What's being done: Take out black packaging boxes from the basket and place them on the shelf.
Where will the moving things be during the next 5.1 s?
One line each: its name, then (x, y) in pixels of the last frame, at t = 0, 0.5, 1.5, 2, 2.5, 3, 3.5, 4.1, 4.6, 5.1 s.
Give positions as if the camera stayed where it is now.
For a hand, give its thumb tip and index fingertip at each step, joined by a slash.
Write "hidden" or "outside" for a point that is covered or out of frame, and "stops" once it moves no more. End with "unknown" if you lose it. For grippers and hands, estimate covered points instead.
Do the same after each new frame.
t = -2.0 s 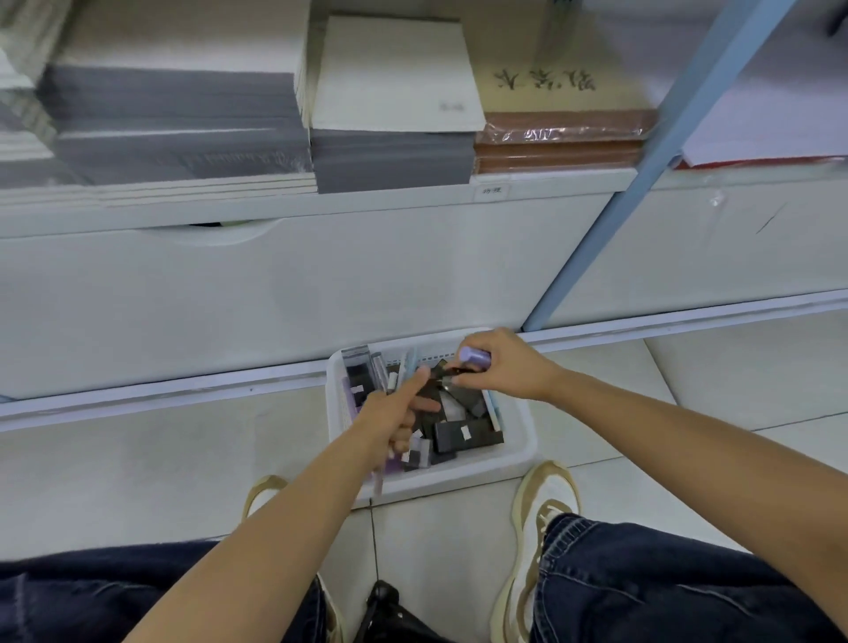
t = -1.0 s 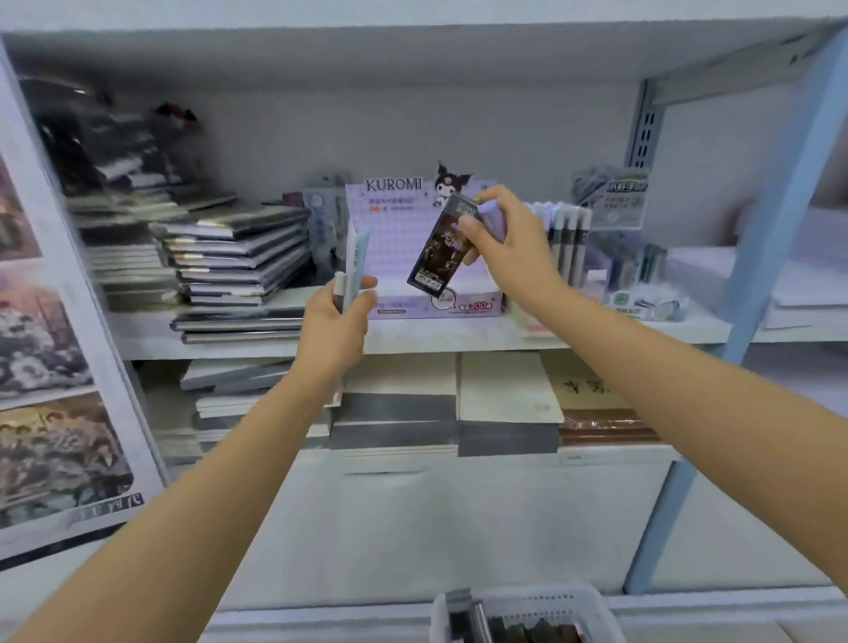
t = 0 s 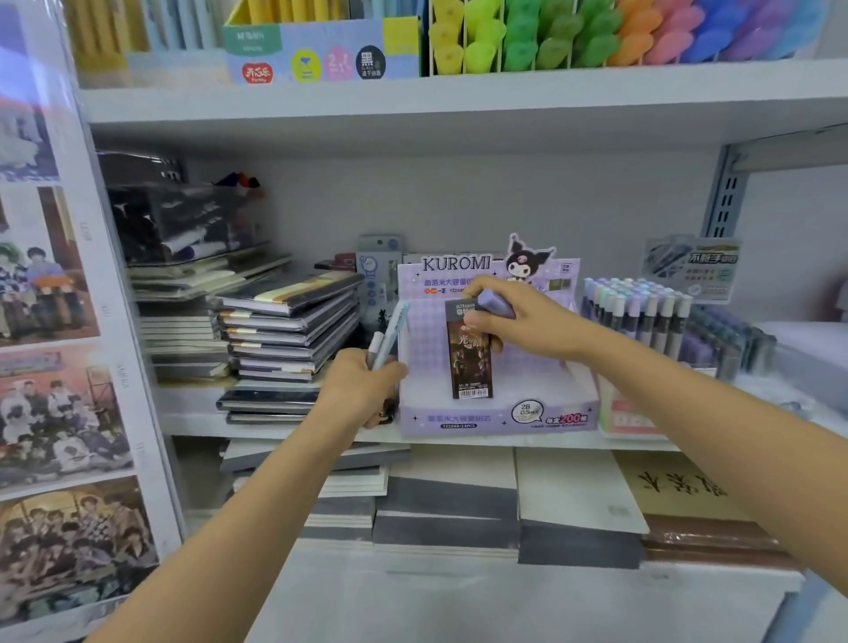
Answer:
black packaging box: (469, 349) (440, 324) (429, 340) stops
short purple tube: (494, 302) (480, 291) (473, 301) (596, 316) (803, 329) (761, 353) (785, 352) (776, 363) hidden hidden
light blue pen with gray band: (390, 335) (379, 339) (374, 326) (518, 315) (683, 327) (690, 335) (696, 339) (697, 342) (728, 369) (689, 334)
white-gray pen: (387, 324) (391, 327) (382, 309) (515, 290) (604, 313) (697, 336) (700, 339) (706, 348) (733, 373) (601, 302)
gray pen with white tip: (374, 351) (366, 358) (361, 351) (499, 348) (638, 417) (648, 423) (651, 423) (647, 426) (656, 427) (619, 406)
left hand: (402, 368)/(397, 372) (404, 370)/(399, 363) (406, 342)/(398, 340) (545, 327)/(548, 357) (679, 355)/(693, 372) (697, 363)/(702, 385) (701, 366)/(707, 386) (705, 372)/(708, 385) (741, 392)/(722, 409) (638, 330)/(658, 338)
right hand: (464, 317)/(468, 317) (454, 295)/(460, 290) (451, 309)/(456, 293) (610, 316)/(598, 296) (807, 319)/(803, 315) (764, 346)/(758, 337) (788, 339)/(782, 329) (774, 350)/(781, 341) (735, 317)/(704, 323) (747, 333)/(737, 330)

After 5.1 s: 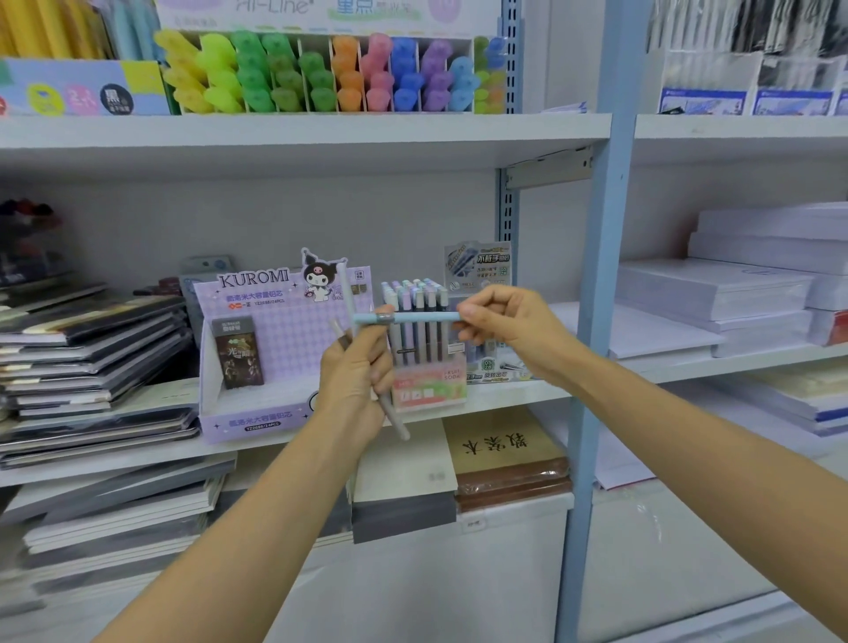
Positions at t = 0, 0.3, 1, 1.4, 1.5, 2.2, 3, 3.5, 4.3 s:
light blue pen with gray band: (408, 317) (410, 313) (454, 286) (415, 320) (411, 321) (394, 326) stops
white-gray pen: (348, 300) (342, 289) (376, 295) (367, 309) (367, 310) (385, 329) (416, 312) (426, 315) (409, 328)
gray pen with white tip: (372, 382) (368, 371) (347, 341) (337, 353) (335, 354) (338, 351) (364, 329) (368, 328) (374, 331)
left hand: (388, 319)/(388, 323) (381, 297)/(382, 305) (370, 319)/(385, 330) (364, 328)/(369, 344) (365, 329)/(370, 342) (385, 337)/(379, 336) (405, 318)/(401, 318) (370, 324)/(385, 333) (377, 342)/(392, 353)
right hand: (462, 312)/(459, 310) (447, 331)/(442, 335) (488, 227)/(483, 234) (421, 286)/(418, 293) (415, 285)/(412, 290) (403, 297)/(395, 296) (405, 280)/(395, 282) (434, 277)/(430, 284) (412, 287)/(409, 276)

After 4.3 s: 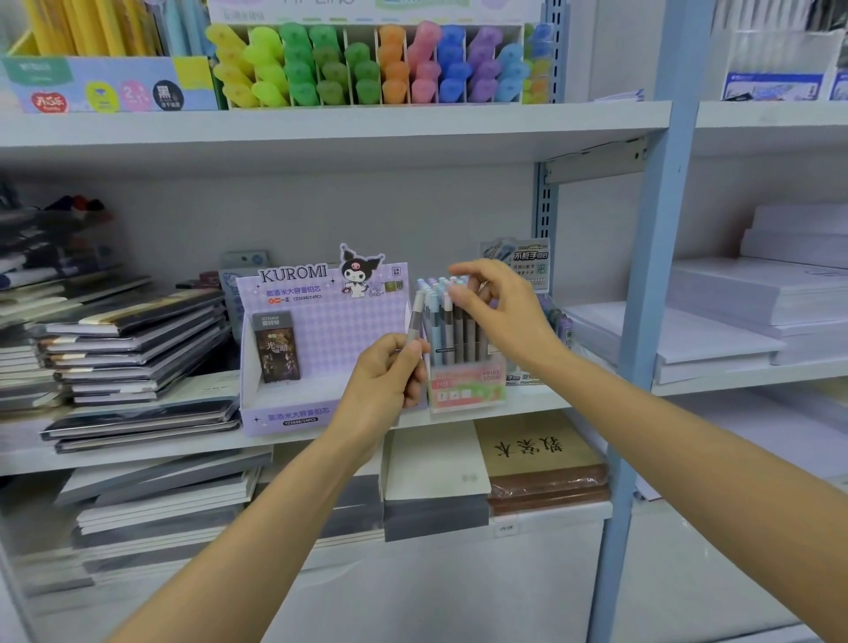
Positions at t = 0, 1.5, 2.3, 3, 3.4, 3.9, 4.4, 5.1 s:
gray pen with white tip: (413, 329) (462, 327) hidden hidden hidden hidden hidden hidden
left hand: (417, 341)/(431, 353) (449, 397)/(443, 331) outside outside outside outside outside outside
right hand: (453, 285)/(449, 274) (460, 307)/(462, 293) outside outside outside outside outside outside

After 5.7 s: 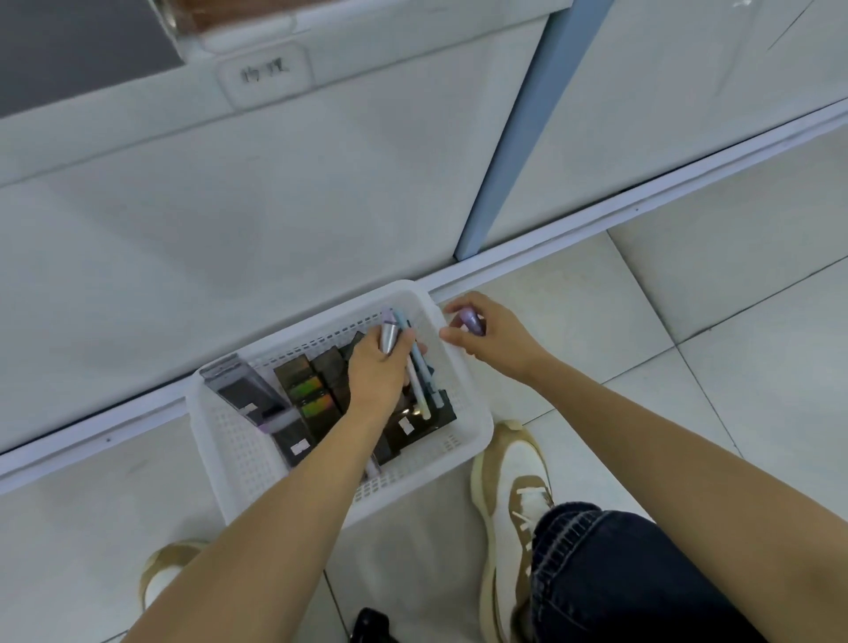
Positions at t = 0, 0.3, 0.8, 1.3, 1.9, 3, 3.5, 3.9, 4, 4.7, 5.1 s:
short silver tube: (387, 338) (332, 308) hidden hidden hidden hidden hidden hidden hidden hidden hidden
short purple tube: (472, 321) (433, 289) hidden hidden hidden hidden hidden hidden hidden hidden hidden
lavender pen: (390, 331) (329, 301) hidden hidden hidden hidden hidden hidden hidden hidden hidden
light blue pen: (420, 361) (347, 357) hidden hidden hidden hidden hidden hidden hidden hidden hidden
pink-green pastel pen: (413, 377) (370, 369) hidden hidden hidden hidden hidden hidden hidden hidden hidden
left hand: (409, 331)/(409, 332) (362, 293)/(356, 327) unknown
right hand: (445, 327)/(447, 319) (419, 259)/(398, 263) unknown

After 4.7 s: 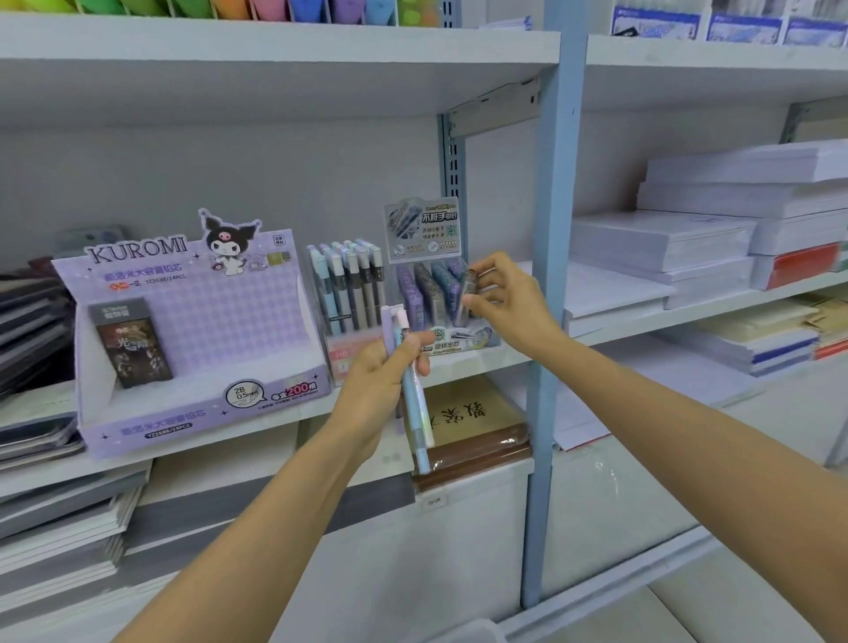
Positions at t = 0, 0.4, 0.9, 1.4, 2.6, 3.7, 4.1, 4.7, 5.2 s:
lavender pen: (390, 351) (385, 365) (387, 365) (300, 359) (293, 359) (318, 355) (238, 318) (315, 294) (312, 302)
light blue pen: (411, 400) (408, 402) (398, 413) (314, 418) (279, 377) (344, 306) (350, 305) (418, 223) (381, 270)
pink-green pastel pen: (416, 379) (416, 383) (411, 392) (404, 266) (374, 284) hidden hidden hidden hidden
left hand: (412, 333)/(434, 340) (405, 338)/(431, 351) (413, 345)/(436, 366) (319, 326)/(357, 345) (311, 330)/(334, 327) (342, 318)/(373, 332) (286, 280)/(298, 295) (323, 302)/(338, 297) (311, 306)/(334, 310)
right hand: (463, 297)/(471, 275) (459, 301)/(460, 288) (410, 313)/(398, 326) (453, 209)/(446, 219) (374, 229)/(375, 236) (379, 233)/(370, 239) (408, 304)/(403, 309) (431, 209)/(439, 197) (382, 268)/(393, 251)

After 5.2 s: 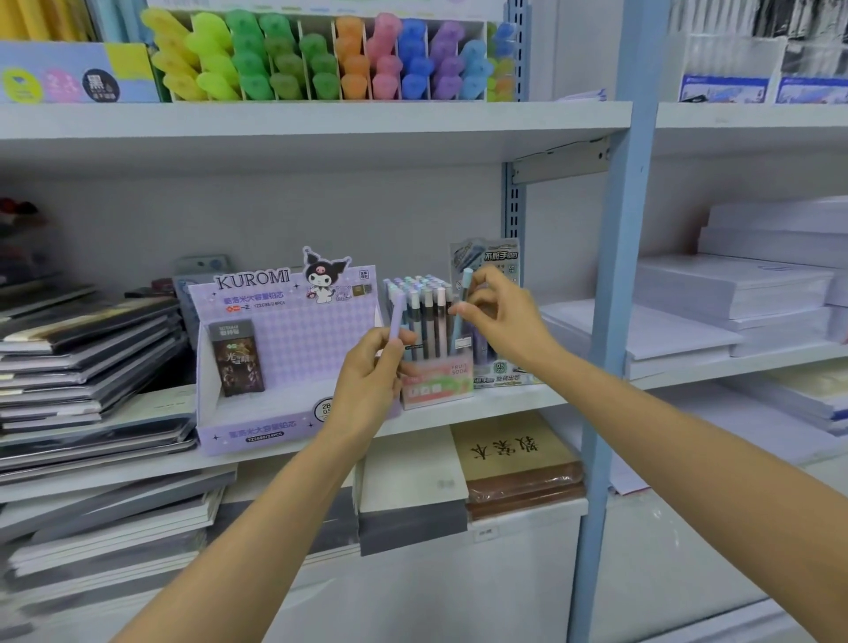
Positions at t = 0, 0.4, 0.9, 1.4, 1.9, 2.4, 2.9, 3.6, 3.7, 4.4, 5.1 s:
lavender pen: (395, 331) (393, 334) (399, 335) (403, 323) (439, 368) (469, 297) (460, 306) (467, 319) (472, 320) (503, 370) (492, 381)
light blue pen: (461, 308) (451, 315) (452, 325) hidden hidden hidden hidden hidden hidden hidden hidden
left hand: (394, 335)/(413, 340) (394, 335)/(415, 338) (398, 334)/(416, 333) (376, 328)/(378, 329) (443, 330)/(435, 336) (426, 398)/(415, 331) (425, 403)/(417, 336) (414, 386)/(422, 363) (419, 390)/(422, 378) (422, 424)/(433, 410) (421, 421)/(433, 409)
right hand: (455, 303)/(466, 289) (449, 315)/(457, 297) (454, 283)/(453, 263) (466, 303)/(459, 301) (423, 324)/(413, 318) (484, 262)/(481, 265) (458, 274)/(459, 277) (467, 313)/(465, 311) (473, 311)/(473, 307) (503, 358)/(518, 358) (492, 376)/(497, 366)

